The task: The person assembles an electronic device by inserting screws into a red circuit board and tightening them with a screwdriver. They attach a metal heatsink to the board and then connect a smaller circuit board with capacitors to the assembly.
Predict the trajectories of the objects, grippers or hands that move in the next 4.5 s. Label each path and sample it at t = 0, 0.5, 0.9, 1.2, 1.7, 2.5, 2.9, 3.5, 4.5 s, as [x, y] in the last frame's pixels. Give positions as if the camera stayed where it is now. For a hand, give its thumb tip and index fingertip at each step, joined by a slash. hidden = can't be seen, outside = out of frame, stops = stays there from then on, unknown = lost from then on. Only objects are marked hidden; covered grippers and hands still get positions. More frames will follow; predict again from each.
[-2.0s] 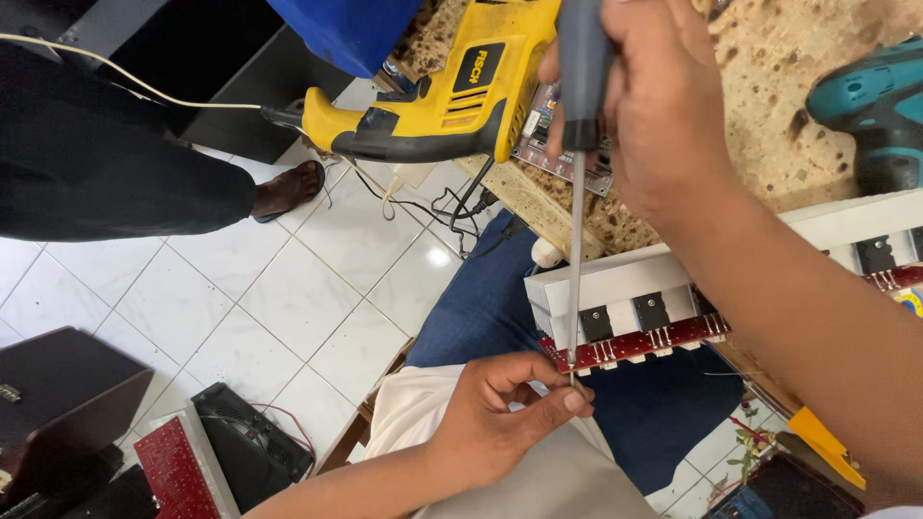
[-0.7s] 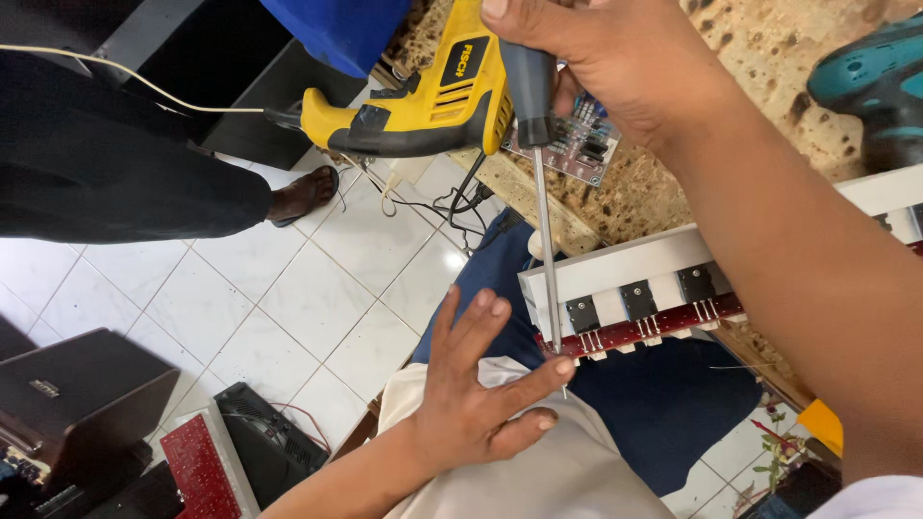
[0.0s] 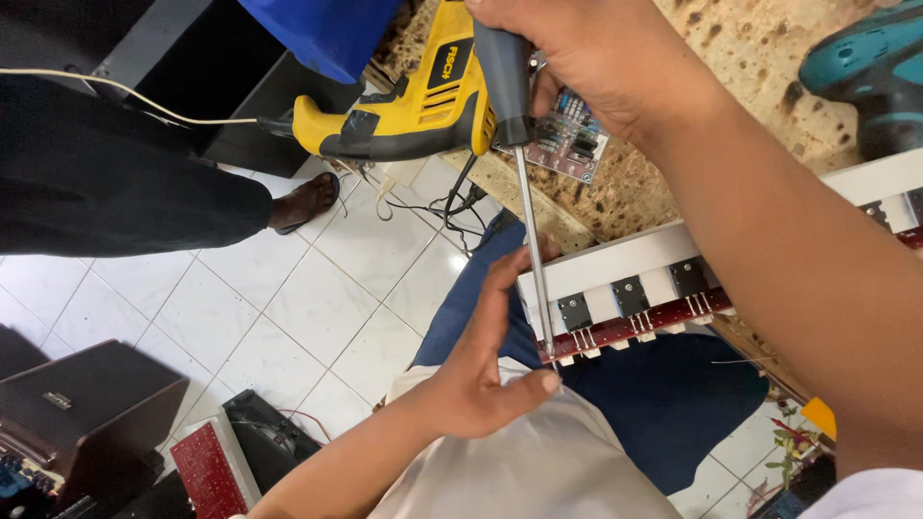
left hand: [561, 370]/[534, 251] [554, 367]/[545, 359] [581, 381]/[570, 374] [566, 377]/[564, 371] [551, 382]/[589, 349] [568, 400]/[598, 343] [571, 389]/[598, 346] [579, 388]/[614, 341] [585, 383]/[608, 340]
right hand: [478, 10]/[480, 15] outside/[473, 10] outside outside/[478, 9] [492, 2]/[481, 17] outside/[481, 34] [485, 11]/[479, 23] [489, 11]/[479, 17] [485, 6]/[468, 16]

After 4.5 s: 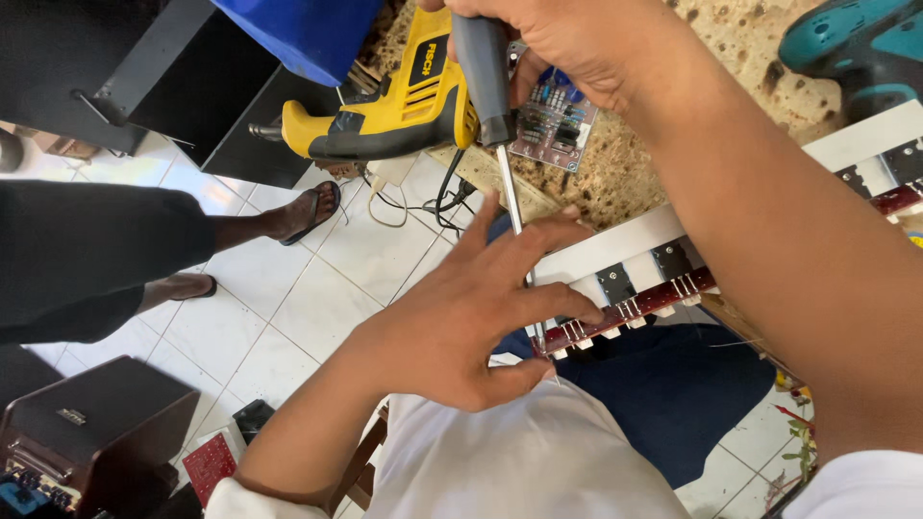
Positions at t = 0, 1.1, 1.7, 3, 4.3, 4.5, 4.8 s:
gray-handled screwdriver: [499, 140] [500, 141] [497, 146] hidden outside [810, 145] outside
red circuit board with metal heatsink: [684, 257] [682, 255] [681, 257] [686, 249] [707, 250] [712, 246] [710, 254]
left hand: [567, 360]/[590, 319] [561, 353]/[586, 302] [552, 356]/[548, 360] [552, 350]/[556, 353] [538, 362]/[520, 343] [506, 358]/[478, 277] [531, 324]/[547, 282]
right hand: outside/[439, 11] [454, 3]/[447, 9] [458, 17]/outside unknown

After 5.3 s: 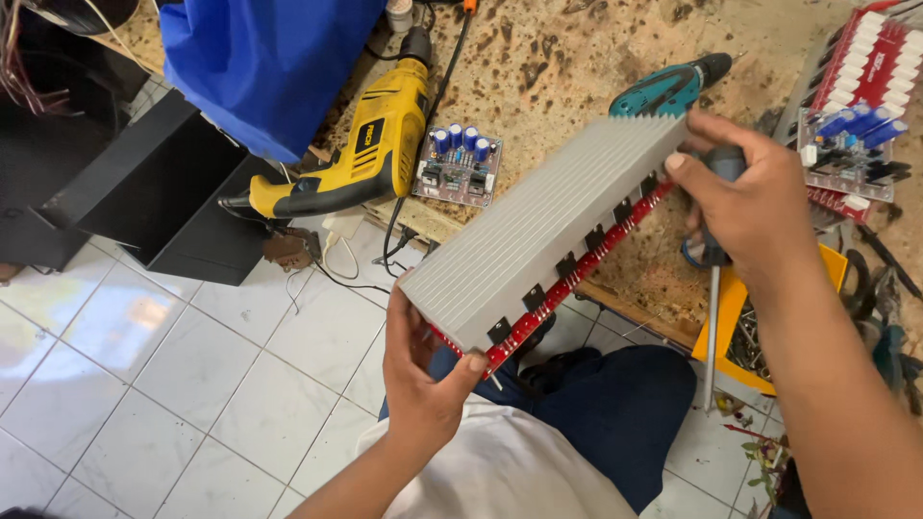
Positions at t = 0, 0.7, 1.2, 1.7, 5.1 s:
gray-handled screwdriver: [715, 259] [655, 232] [654, 326] [665, 391] [654, 398]
red circuit board with metal heatsink: [548, 238] [548, 225] [537, 214] [533, 220] [521, 207]
left hand: [480, 354]/[419, 272] [535, 345]/[459, 288] [528, 361]/[441, 288] [518, 350]/[524, 347] [518, 338]/[530, 351]
right hand: [674, 164]/[690, 118] [623, 152]/[640, 113] [664, 233]/[672, 209] [764, 463]/[739, 391] [691, 451]/[703, 383]

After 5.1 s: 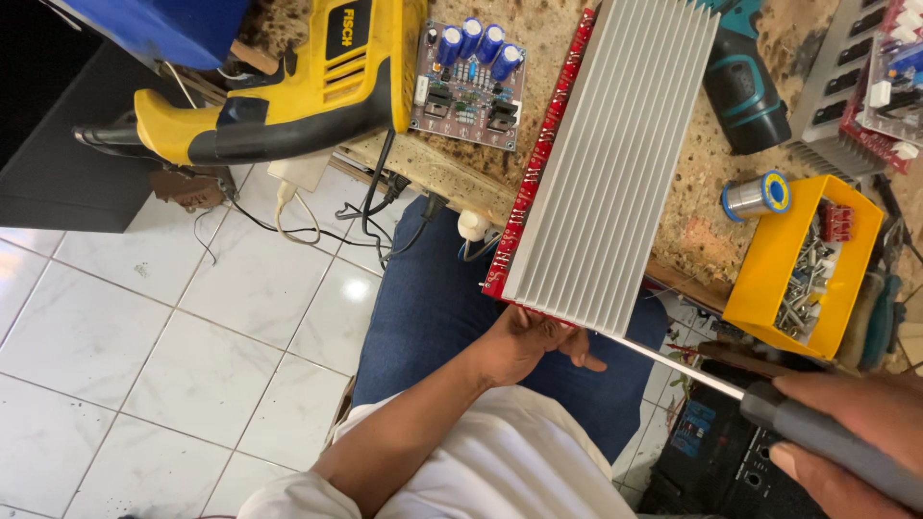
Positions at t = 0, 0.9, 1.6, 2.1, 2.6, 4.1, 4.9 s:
gray-handled screwdriver: [757, 402] [747, 386] [898, 325] outside outside stops
red circuit board with metal heatsink: [603, 166] [615, 158] [647, 169] [684, 170] [692, 161] [713, 257] [681, 196]
left hand: [565, 326]/[578, 339] [568, 327]/[575, 340] [579, 327]/[567, 351] [662, 474]/[657, 446] [689, 287]/[639, 137] [651, 291]/[704, 257] [614, 255]/[662, 262]
right hand: [780, 447]/[784, 370] [751, 414]/[747, 345] unknown

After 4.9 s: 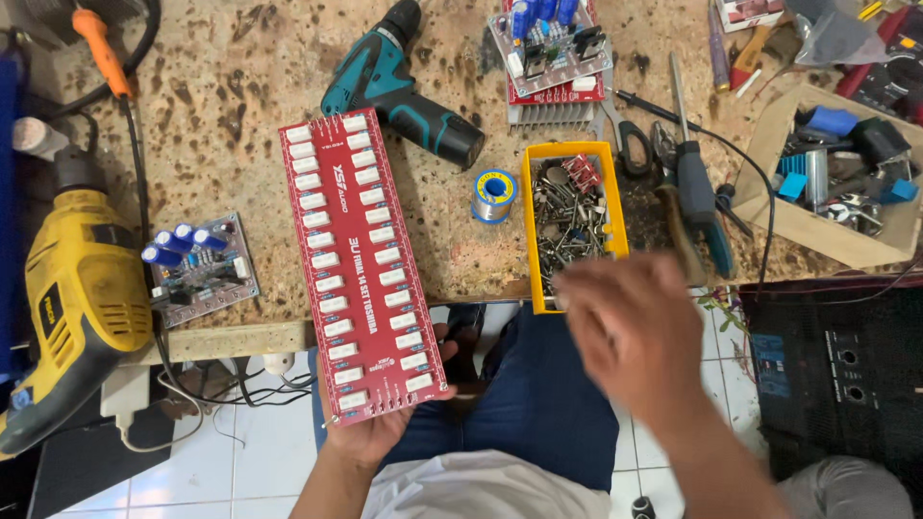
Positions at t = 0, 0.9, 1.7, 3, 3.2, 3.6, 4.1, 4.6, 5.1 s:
red circuit board with metal heatsink: [363, 264] [360, 264] [360, 264] [360, 264] [360, 264] [360, 264] [348, 264] [346, 266] [345, 271]
left hand: [330, 344]/[408, 312] [376, 413]/[415, 400] [352, 437]/[377, 412] [354, 440]/[374, 416] [353, 444]/[366, 418] [378, 456]/[356, 435] [408, 409]/[390, 394] [399, 410]/[328, 389] [394, 415]/[290, 404]
right hand: [567, 294]/[557, 283] [556, 220]/[574, 223] [557, 222]/[549, 217] [566, 222]/[565, 222] [563, 227]/[547, 211] [463, 394]/[464, 385] [428, 399]/[431, 388] [446, 456]/[450, 370] [532, 497]/[510, 358]

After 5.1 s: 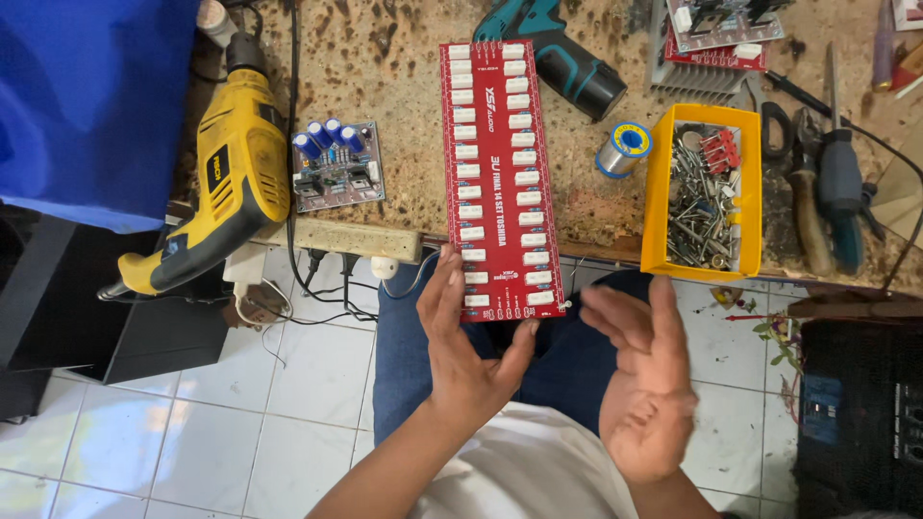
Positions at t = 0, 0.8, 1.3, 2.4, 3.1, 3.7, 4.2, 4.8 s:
red circuit board with metal heatsink: [502, 180] [508, 174] [519, 177] [468, 175] [352, 224] [363, 213] [363, 212] [368, 218]
left hand: [528, 319]/[455, 278] [534, 314]/[457, 273] [540, 315]/[467, 269] [435, 332]/[391, 285] [418, 339]/[408, 320] [423, 329]/[418, 325] [428, 331]/[425, 314] [430, 332]/[424, 318]
right hand: [693, 397]/[662, 284] [705, 376]/[650, 287] [748, 299]/[729, 289] [695, 186]/[727, 177] [442, 328]/[438, 322] [436, 315]/[466, 324] [430, 338]/[426, 310] [432, 330]/[439, 321]

